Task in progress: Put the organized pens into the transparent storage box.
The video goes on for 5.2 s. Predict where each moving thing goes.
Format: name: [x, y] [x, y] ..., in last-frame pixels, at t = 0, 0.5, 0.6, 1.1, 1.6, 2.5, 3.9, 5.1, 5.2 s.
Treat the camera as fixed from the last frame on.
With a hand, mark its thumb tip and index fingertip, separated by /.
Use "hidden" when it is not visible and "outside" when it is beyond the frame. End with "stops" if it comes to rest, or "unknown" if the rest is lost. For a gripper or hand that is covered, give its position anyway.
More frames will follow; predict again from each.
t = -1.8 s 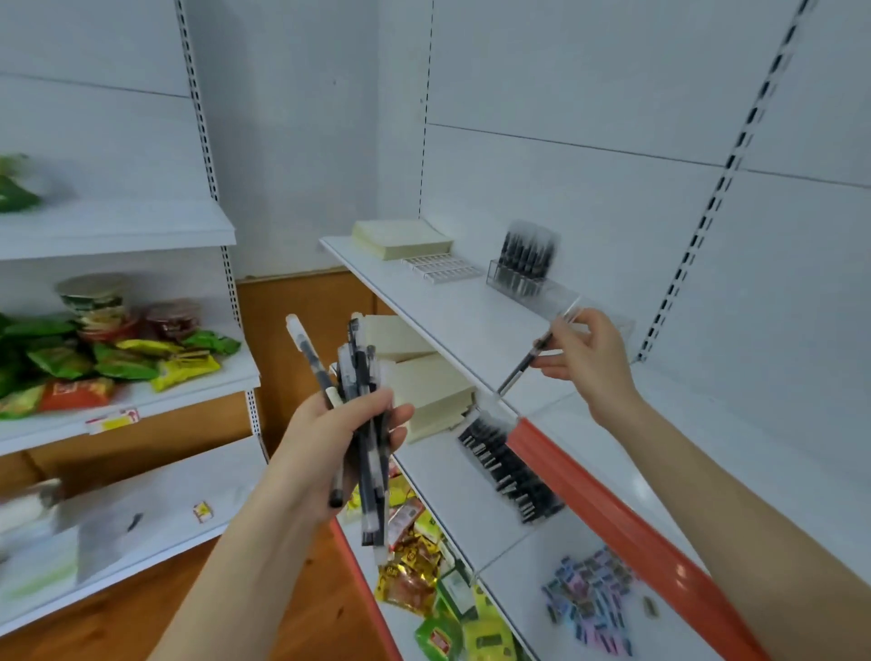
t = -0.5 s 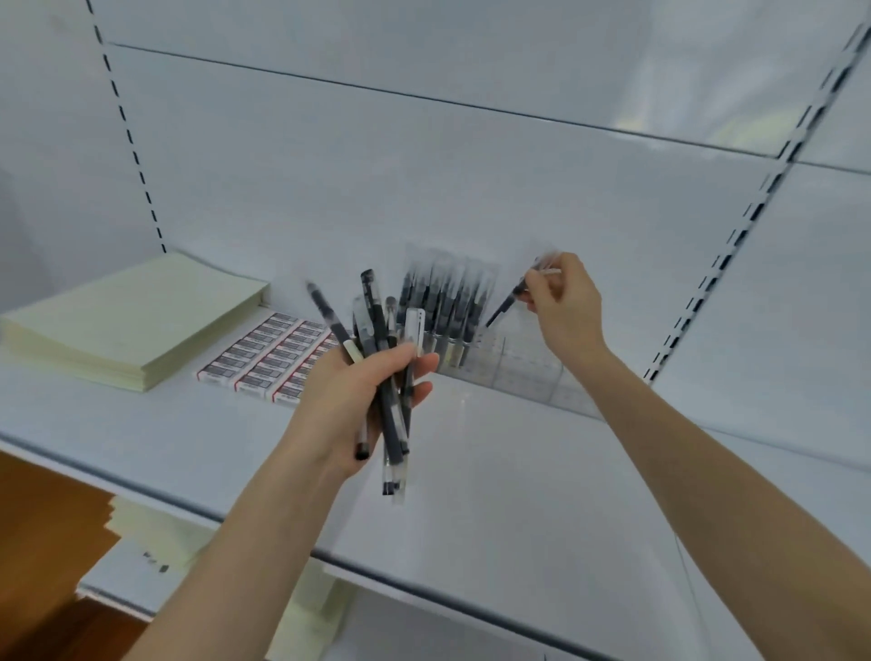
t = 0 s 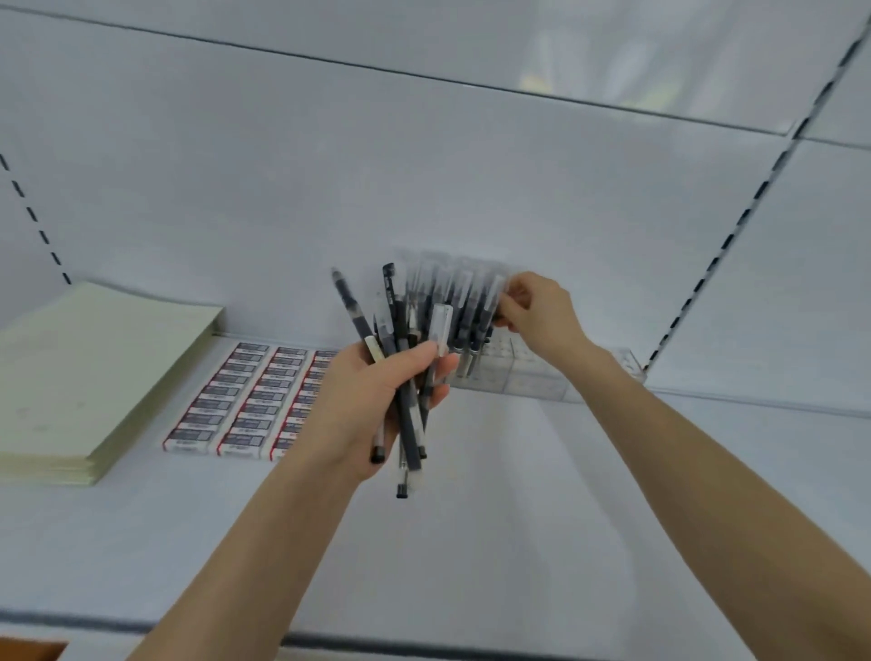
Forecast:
bunch of mixed gel pens: [403, 375] [427, 378] [417, 374] [396, 377] [413, 380] [452, 387] [489, 386] [428, 385] [421, 385]
clear-capped gel pen: [433, 357] [463, 370] [485, 352] [512, 288] [496, 319] hidden hidden hidden hidden
black-capped gel pen: hidden hidden hidden [425, 345] [446, 352] [623, 295] [605, 316] stops
black-capped gel pen: hidden hidden hidden hidden hidden hidden [642, 303] [637, 319] [637, 321]
left hand: [434, 344]/[442, 342] [468, 351]/[473, 340] [458, 349]/[461, 344] [428, 350]/[430, 345] [448, 361]/[448, 359] [488, 375]/[486, 374] [534, 374]/[527, 385] [471, 370]/[442, 411] [466, 365]/[431, 409]
right hand: [496, 297]/[499, 301] [468, 326]/[474, 336] [514, 292]/[514, 300] [534, 237]/[529, 243] [517, 278]/[515, 298] [662, 255]/[651, 255] [664, 269]/[655, 278] [564, 260]/[561, 266] [551, 256]/[547, 261]

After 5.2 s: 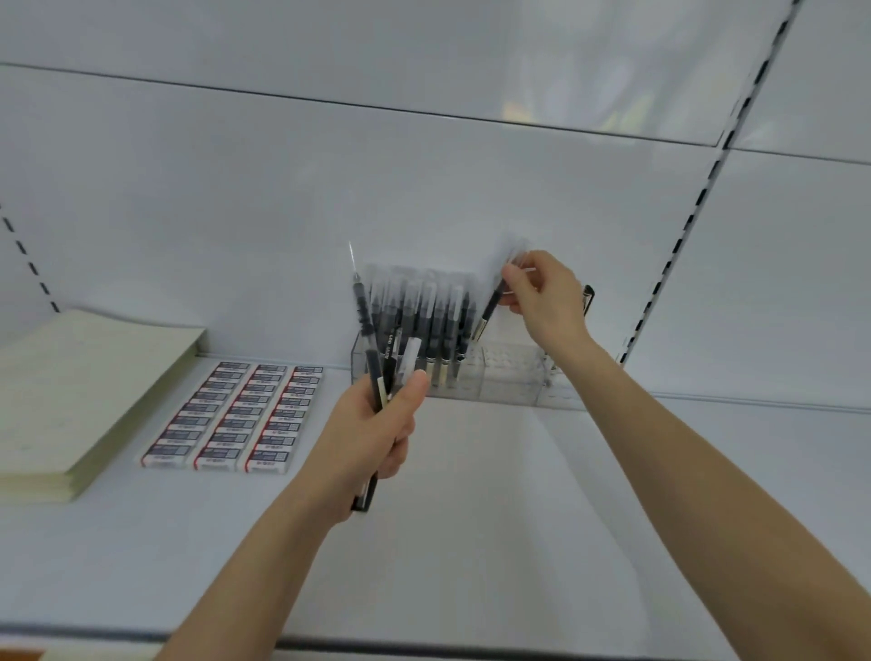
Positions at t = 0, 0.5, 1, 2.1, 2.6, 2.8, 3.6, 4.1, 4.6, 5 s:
bunch of mixed gel pens: [382, 388] [384, 391] [422, 405] [413, 409] hidden hidden hidden hidden hidden hidden
clear-capped gel pen: [494, 300] [477, 328] hidden hidden hidden hidden hidden hidden hidden hidden
clear-capped gel pen: hidden hidden [445, 361] [474, 318] hidden hidden hidden hidden hidden hidden
clear-capped gel pen: hidden [396, 379] [442, 393] [427, 400] [510, 304] [491, 300] hidden hidden hidden hidden
black-capped gel pen: hidden hidden [413, 412] [405, 410] [403, 407] [402, 405] [584, 357] [611, 305] [595, 305] [579, 328]
left hand: [426, 368]/[392, 411] [413, 367]/[402, 398] [459, 399]/[438, 414] [433, 384]/[440, 382] [421, 379]/[434, 390] [411, 389]/[429, 392] [528, 412]/[524, 388] [513, 466]/[493, 437] [501, 466]/[490, 435] [500, 465]/[488, 435]
right hand: [510, 264]/[507, 269] [480, 303]/[479, 313] [460, 302]/[459, 319] [468, 328]/[463, 348] [530, 264]/[525, 271] [501, 257]/[499, 265] [597, 327]/[607, 328] [623, 275]/[629, 273] [603, 274]/[605, 270] [588, 307]/[588, 301]

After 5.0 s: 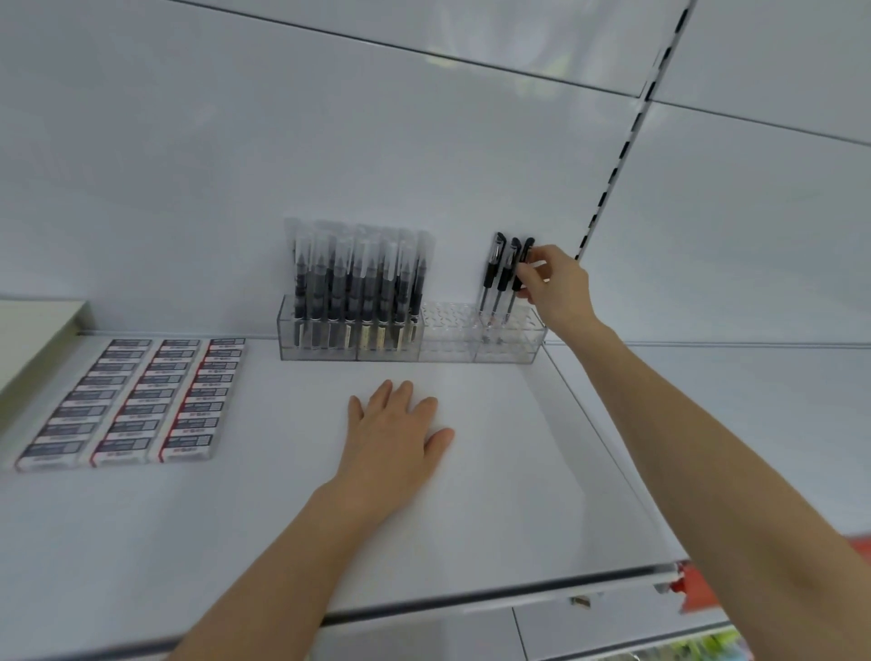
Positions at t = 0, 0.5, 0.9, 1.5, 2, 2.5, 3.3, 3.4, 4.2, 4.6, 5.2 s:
left hand: [445, 424]/[432, 395] [454, 437]/[436, 423] [594, 490]/[561, 444] outside outside outside outside outside outside outside outside
right hand: [523, 263]/[522, 257] [567, 372]/[581, 347] [807, 566]/[824, 535] outside outside outside outside outside outside outside outside

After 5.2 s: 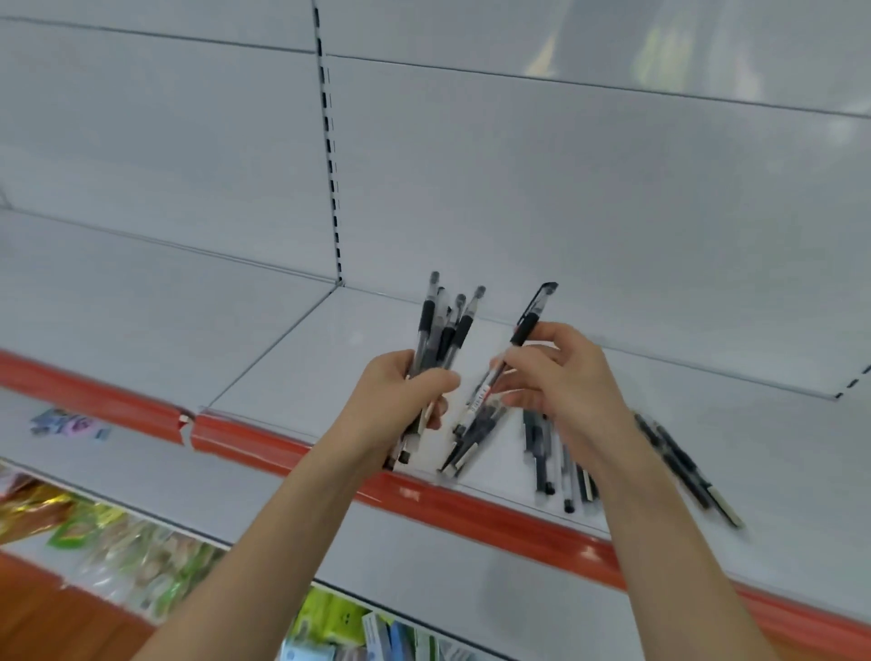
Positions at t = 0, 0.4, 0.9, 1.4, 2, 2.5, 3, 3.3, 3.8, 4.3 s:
bunch of black gel pens: [431, 368] [269, 402] outside outside outside outside outside outside outside outside
black-capped gel pen: [504, 360] [331, 367] outside outside outside outside outside outside outside outside
left hand: [454, 378]/[449, 383] [299, 404]/[301, 397] outside outside outside outside outside outside outside outside
right hand: [501, 347]/[506, 332] [329, 338]/[321, 339] outside outside outside outside outside outside outside outside

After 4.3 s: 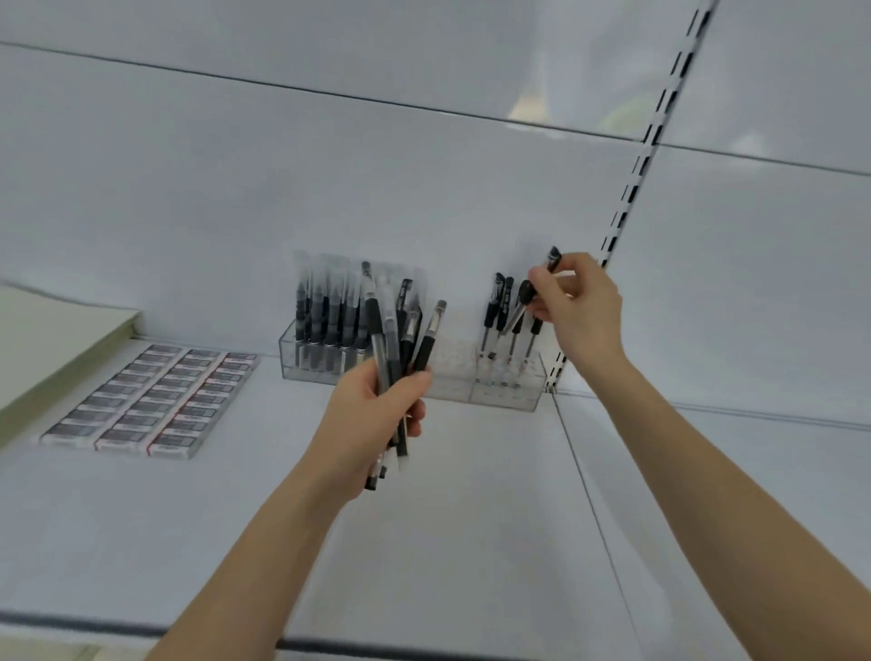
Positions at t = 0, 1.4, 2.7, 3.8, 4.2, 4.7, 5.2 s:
bunch of black gel pens: [393, 372] [373, 361] [391, 363] [404, 367] [387, 371] [424, 380] hidden
black-capped gel pen: hidden hidden [421, 361] [565, 309] [536, 334] hidden hidden
clear-capped gel pen: hidden [376, 364] [390, 367] [396, 374] [398, 376] [445, 378] [446, 304]
black-capped gel pen: hidden [362, 343] [381, 350] [406, 361] [383, 368] [422, 374] [330, 361]
left hand: [428, 373]/[428, 380] [409, 363]/[408, 362] [417, 368]/[427, 368] [427, 368]/[427, 383] [407, 375]/[418, 377] [444, 384]/[457, 381] [348, 365]/[356, 382]
right hand: [535, 268]/[545, 276] [533, 259]/[534, 259] [556, 263]/[551, 272] [591, 277]/[587, 280] [550, 303]/[552, 308] [467, 332]/[463, 343] [477, 256]/[478, 256]

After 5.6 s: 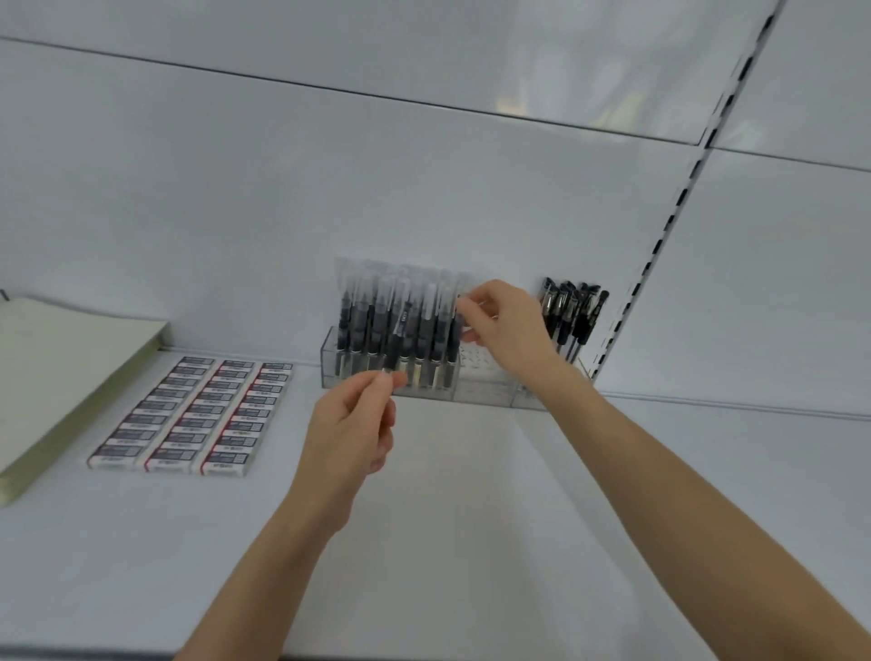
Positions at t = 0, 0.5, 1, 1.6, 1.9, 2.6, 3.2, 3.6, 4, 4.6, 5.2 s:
black-capped gel pen: [385, 377] [564, 343] [560, 316] hidden hidden hidden hidden hidden hidden hidden hidden
left hand: [387, 373]/[414, 380] [501, 425]/[495, 389] [475, 486]/[457, 438] [475, 483]/[456, 443] [500, 501]/[484, 455] outside outside outside outside outside outside
right hand: [458, 299]/[460, 304] [600, 296]/[598, 306] [574, 281]/[573, 285] [554, 345]/[559, 341] [712, 475]/[729, 444] unknown

